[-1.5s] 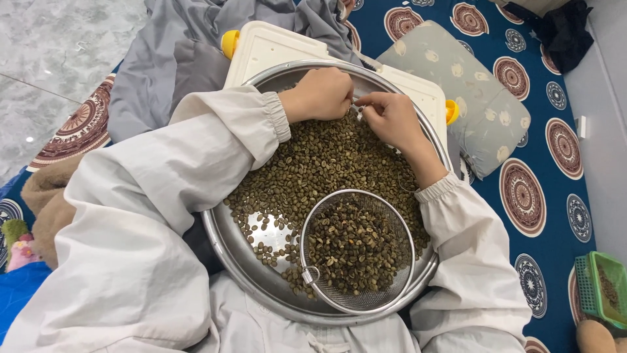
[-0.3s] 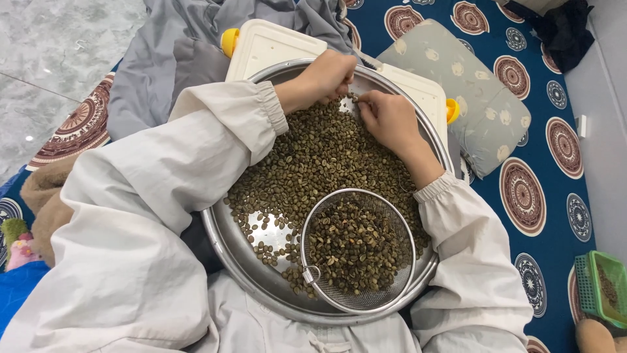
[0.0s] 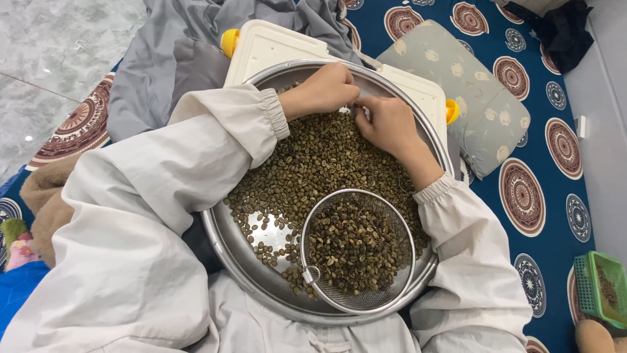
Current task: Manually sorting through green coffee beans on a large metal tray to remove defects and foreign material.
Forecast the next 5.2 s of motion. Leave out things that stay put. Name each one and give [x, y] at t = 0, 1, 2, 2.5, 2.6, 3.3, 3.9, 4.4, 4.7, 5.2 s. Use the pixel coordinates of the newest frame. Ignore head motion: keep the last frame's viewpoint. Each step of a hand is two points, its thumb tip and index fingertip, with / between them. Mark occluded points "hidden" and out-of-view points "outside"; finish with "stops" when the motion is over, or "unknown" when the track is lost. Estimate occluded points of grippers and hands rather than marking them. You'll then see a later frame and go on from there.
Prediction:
left hand: [351, 95]/[347, 105] [340, 101]/[344, 101] [355, 77]/[354, 81] [355, 99]/[362, 105] [353, 101]/[360, 105] [354, 110]/[353, 109] [351, 111]/[346, 110] [358, 108]/[360, 104] [355, 109]/[360, 103] [354, 112]/[366, 105]
right hand: [361, 113]/[357, 108] [369, 102]/[361, 102] [399, 85]/[399, 75] [392, 117]/[391, 111] [390, 117]/[389, 112] [383, 115]/[384, 113] [399, 103]/[390, 105] [391, 114]/[383, 110] [385, 117]/[382, 112] [383, 116]/[385, 114]

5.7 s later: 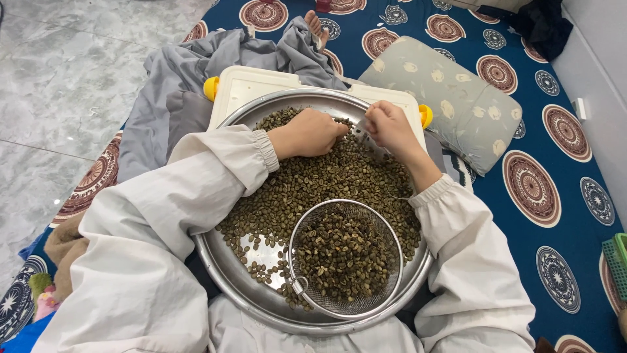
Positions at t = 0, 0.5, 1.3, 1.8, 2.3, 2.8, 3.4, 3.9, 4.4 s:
left hand: [333, 134]/[337, 133] [334, 135]/[339, 136] [331, 131]/[333, 136] [329, 126]/[335, 125] [333, 129]/[331, 130] [334, 130]/[332, 131] [346, 97]/[342, 121] [341, 111]/[341, 125] [329, 122]/[332, 121]
right hand: [372, 114]/[367, 117] [370, 121]/[360, 124] [361, 135]/[360, 133] [365, 117]/[360, 117] [351, 135]/[347, 130] [344, 130]/[344, 128] [353, 114]/[353, 112] [353, 127]/[344, 121] [358, 127]/[348, 119]

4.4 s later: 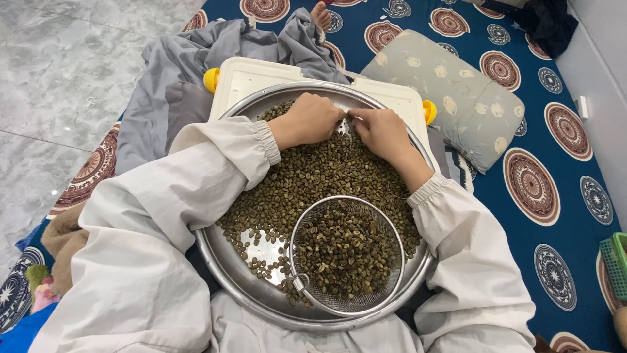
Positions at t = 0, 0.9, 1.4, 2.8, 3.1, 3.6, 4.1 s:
left hand: [332, 116]/[335, 115] [330, 117]/[335, 112] [347, 84]/[343, 117] [344, 97]/[341, 119] [333, 121]/[330, 124] [337, 115]/[340, 116] [329, 113]/[326, 117]
right hand: [361, 122]/[351, 113] [350, 120]/[351, 116] [341, 107]/[340, 102] [352, 115]/[349, 112] [357, 124]/[351, 121] stops

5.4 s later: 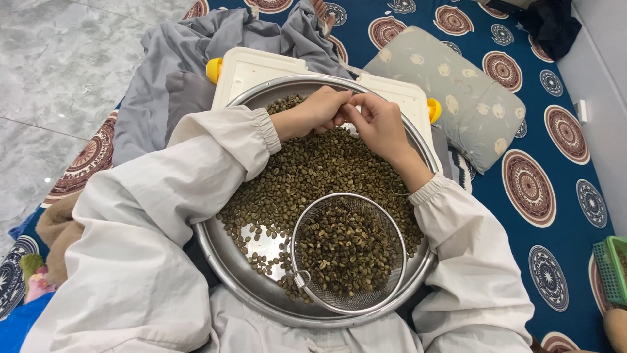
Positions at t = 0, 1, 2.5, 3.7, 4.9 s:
left hand: [351, 95]/[351, 121] [349, 91]/[337, 109] [347, 103]/[346, 122] [353, 100]/[344, 117] [353, 104]/[339, 121]
right hand: [348, 109]/[347, 107] [353, 118]/[354, 113] [374, 127]/[373, 125] [368, 131]/[365, 128] [394, 110]/[389, 105]

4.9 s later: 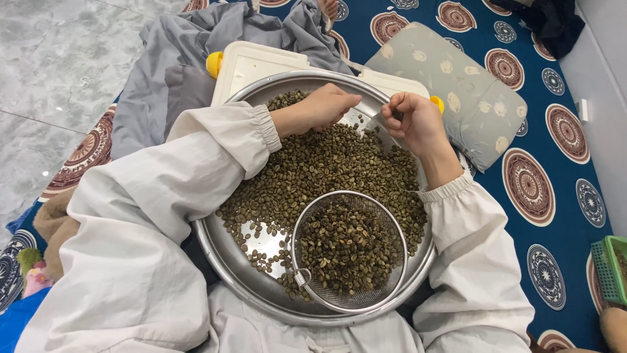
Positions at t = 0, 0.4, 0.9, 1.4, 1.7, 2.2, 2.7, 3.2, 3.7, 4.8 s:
left hand: [357, 99]/[342, 116] [358, 104]/[339, 121] [358, 107]/[337, 121] [358, 104]/[338, 120] [359, 107]/[340, 123] [360, 108]/[339, 124] [355, 124]/[347, 131] [353, 131]/[354, 132] [349, 129]/[353, 127] [348, 116]/[349, 128]
right hand: [399, 106]/[393, 101] [375, 128]/[371, 123] [369, 131]/[369, 131] [395, 104]/[388, 102] [378, 118]/[371, 122] [367, 130]/[366, 127] [382, 139]/[372, 135] [374, 139]/[373, 135] [393, 123]/[386, 126] [355, 137]/[350, 132]

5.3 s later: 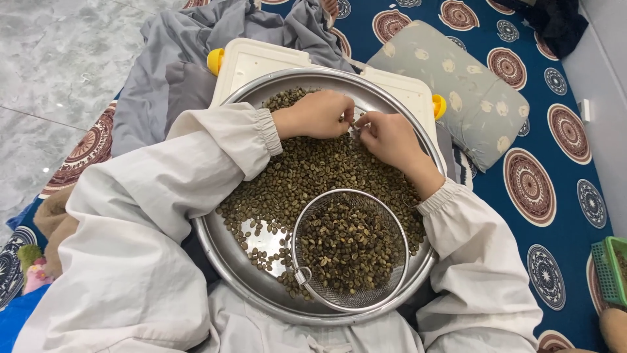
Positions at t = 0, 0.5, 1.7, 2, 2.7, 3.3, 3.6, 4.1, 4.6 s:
left hand: [344, 122]/[345, 123] [341, 127]/[340, 126] [338, 129]/[342, 129] [341, 132]/[342, 132] [341, 129]/[336, 129] [362, 113]/[360, 115] [359, 118]/[358, 119] [357, 113]/[356, 114] [339, 130]/[342, 129]
right hand: [365, 132]/[362, 127] [353, 136]/[354, 129] [353, 140]/[349, 137] [356, 139]/[354, 134] [354, 138]/[351, 132] [374, 117]/[365, 117] [370, 111]/[360, 116] [371, 103]/[360, 119] [358, 125]/[357, 130]

